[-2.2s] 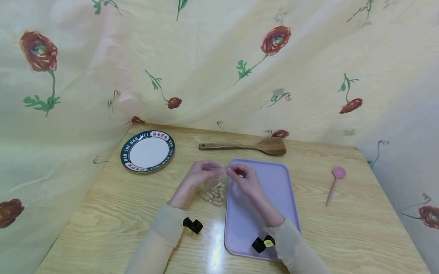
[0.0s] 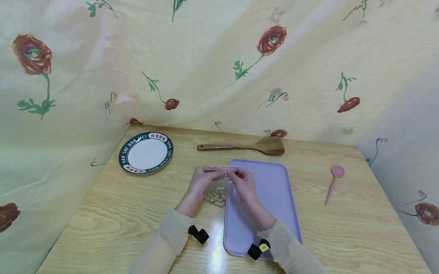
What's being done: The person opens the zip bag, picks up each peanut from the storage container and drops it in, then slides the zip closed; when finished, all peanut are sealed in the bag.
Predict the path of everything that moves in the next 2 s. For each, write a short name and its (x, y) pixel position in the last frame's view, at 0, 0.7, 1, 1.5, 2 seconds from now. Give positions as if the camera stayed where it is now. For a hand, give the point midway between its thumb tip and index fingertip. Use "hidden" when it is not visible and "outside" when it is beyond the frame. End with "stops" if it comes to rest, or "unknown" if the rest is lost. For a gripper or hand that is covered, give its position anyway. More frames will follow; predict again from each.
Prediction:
left hand: (231, 170) (227, 168) (222, 166) (216, 164) (213, 163)

